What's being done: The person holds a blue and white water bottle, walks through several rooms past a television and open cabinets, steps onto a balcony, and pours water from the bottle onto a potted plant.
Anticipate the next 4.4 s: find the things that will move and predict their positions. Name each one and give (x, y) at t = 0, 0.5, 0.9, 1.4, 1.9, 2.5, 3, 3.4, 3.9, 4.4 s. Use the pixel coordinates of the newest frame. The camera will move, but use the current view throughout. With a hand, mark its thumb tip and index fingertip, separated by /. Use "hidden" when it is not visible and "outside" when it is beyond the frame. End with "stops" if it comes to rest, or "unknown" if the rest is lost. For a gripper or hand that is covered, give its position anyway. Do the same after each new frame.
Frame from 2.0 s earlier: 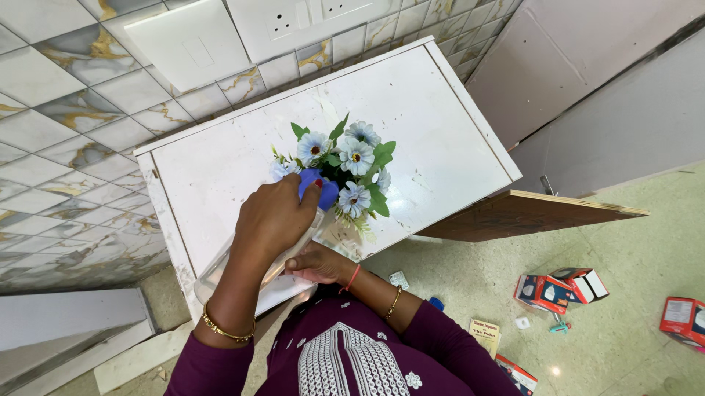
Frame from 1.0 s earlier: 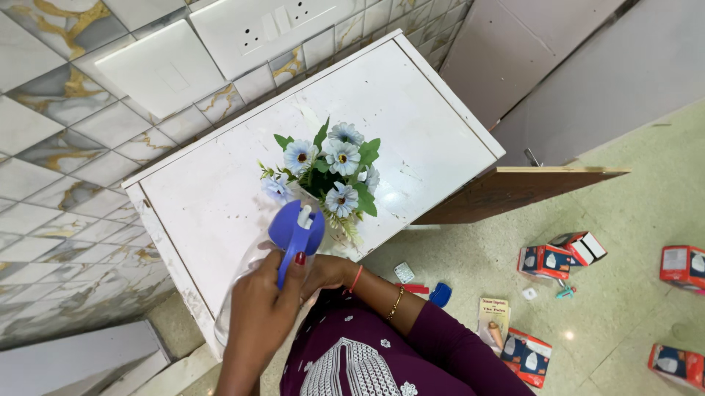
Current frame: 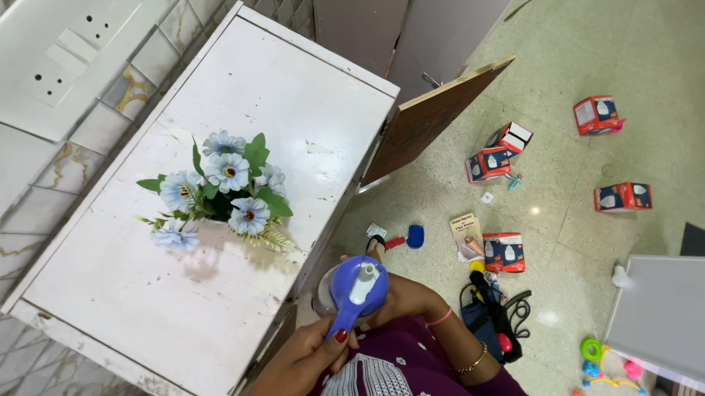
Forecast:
clear water bottle with blue lid: (348, 288) (401, 243) (427, 216) (445, 204) (470, 214) (451, 239) (436, 254) (409, 269) (435, 316) outside
left hand: (345, 331)/(355, 345) (419, 271)/(413, 290) (448, 240)/(439, 258) (473, 221)/(462, 239) (490, 235)/(474, 246) (467, 257)/(447, 267) (437, 270)/(421, 281) (397, 284)/(387, 295) (418, 330)/(402, 336) outside
right hand: (366, 329)/(343, 262) (410, 281)/(396, 250) (429, 256)/(414, 223) (443, 246)/(433, 210) (452, 247)/(452, 214) (441, 283)/(445, 259) (422, 299)/(428, 272) (385, 307)/(398, 265) (402, 347)/(436, 295) outside

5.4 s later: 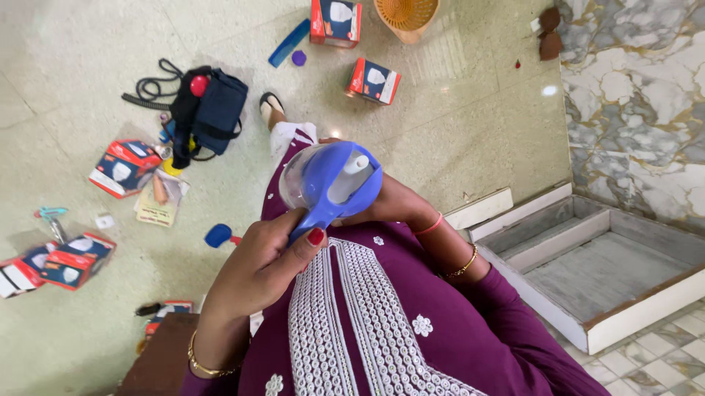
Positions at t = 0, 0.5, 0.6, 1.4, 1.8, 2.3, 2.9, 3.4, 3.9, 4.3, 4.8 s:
clear water bottle with blue lid: (329, 179) outside outside outside outside outside outside outside hidden hidden hidden
left hand: (321, 232)/(320, 238) (168, 8)/(187, 47) outside outside outside outside outside unknown
right hand: (332, 228)/(322, 144) (236, 80)/(236, 28) (230, 48)/outside outside outside outside outside outside unknown

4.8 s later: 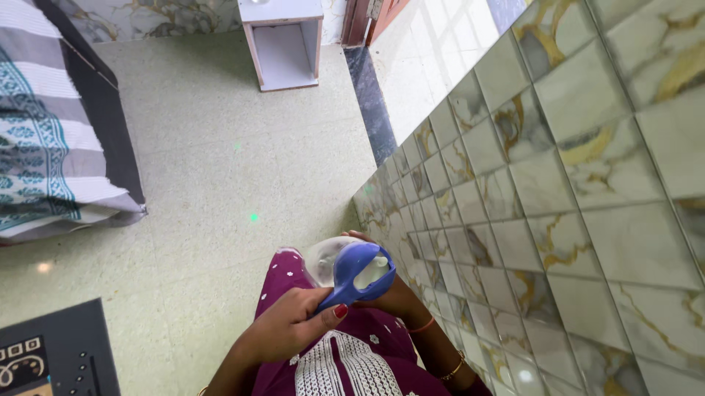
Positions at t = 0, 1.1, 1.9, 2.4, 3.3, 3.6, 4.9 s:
clear water bottle with blue lid: (349, 268) (333, 27) outside outside (614, 41) (618, 66) (534, 129)
left hand: (343, 310)/(339, 319) outside/(308, 23) outside outside (609, 16)/(598, 38) (609, 34)/(603, 58) (623, 7)/(612, 35)
right hand: (344, 302)/(350, 233) (317, 64)/(336, 53) outside outside/(503, 2) (603, 37)/(587, 39) (607, 62)/(590, 61) (556, 145)/(551, 140)

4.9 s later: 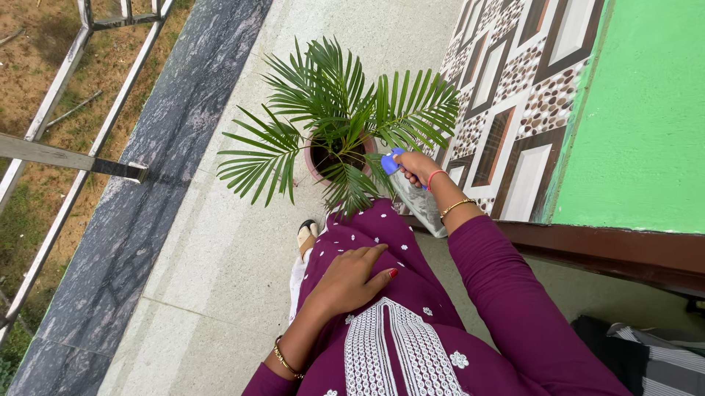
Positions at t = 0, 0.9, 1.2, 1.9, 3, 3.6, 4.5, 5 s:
clear water bottle with blue lid: (413, 192) (406, 176) (405, 175) (404, 172) (414, 162) (410, 162) (408, 157) (414, 160)
right hand: (393, 159)/(403, 169) (387, 144)/(398, 155) (386, 144)/(397, 155) (384, 143)/(396, 154) (399, 139)/(410, 147) (395, 141)/(407, 148) (392, 136)/(405, 145) (398, 140)/(410, 148)

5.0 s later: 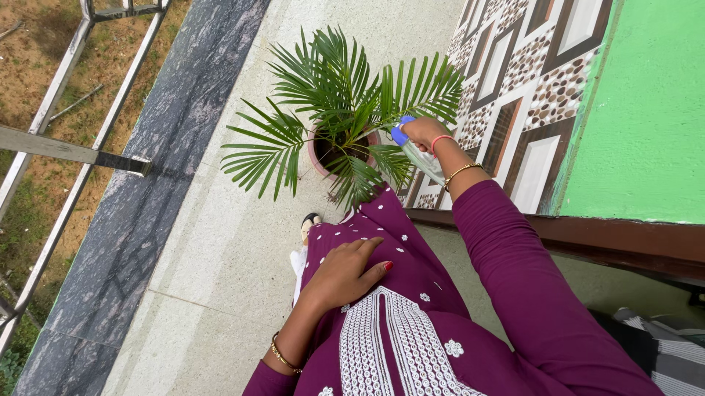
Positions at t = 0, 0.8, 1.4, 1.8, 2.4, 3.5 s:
clear water bottle with blue lid: (420, 152) (419, 154) (418, 155) (418, 159) (401, 162) (272, 216)
left hand: (389, 266)/(379, 237) (390, 265)/(380, 236) (393, 267)/(383, 236) (397, 268)/(384, 238) (406, 265)/(391, 239) (327, 272)/(324, 258)
right hand: (404, 131)/(416, 139) (404, 133)/(415, 141) (402, 135)/(415, 144) (403, 138)/(414, 146) (397, 144)/(402, 162) (295, 252)/(324, 256)

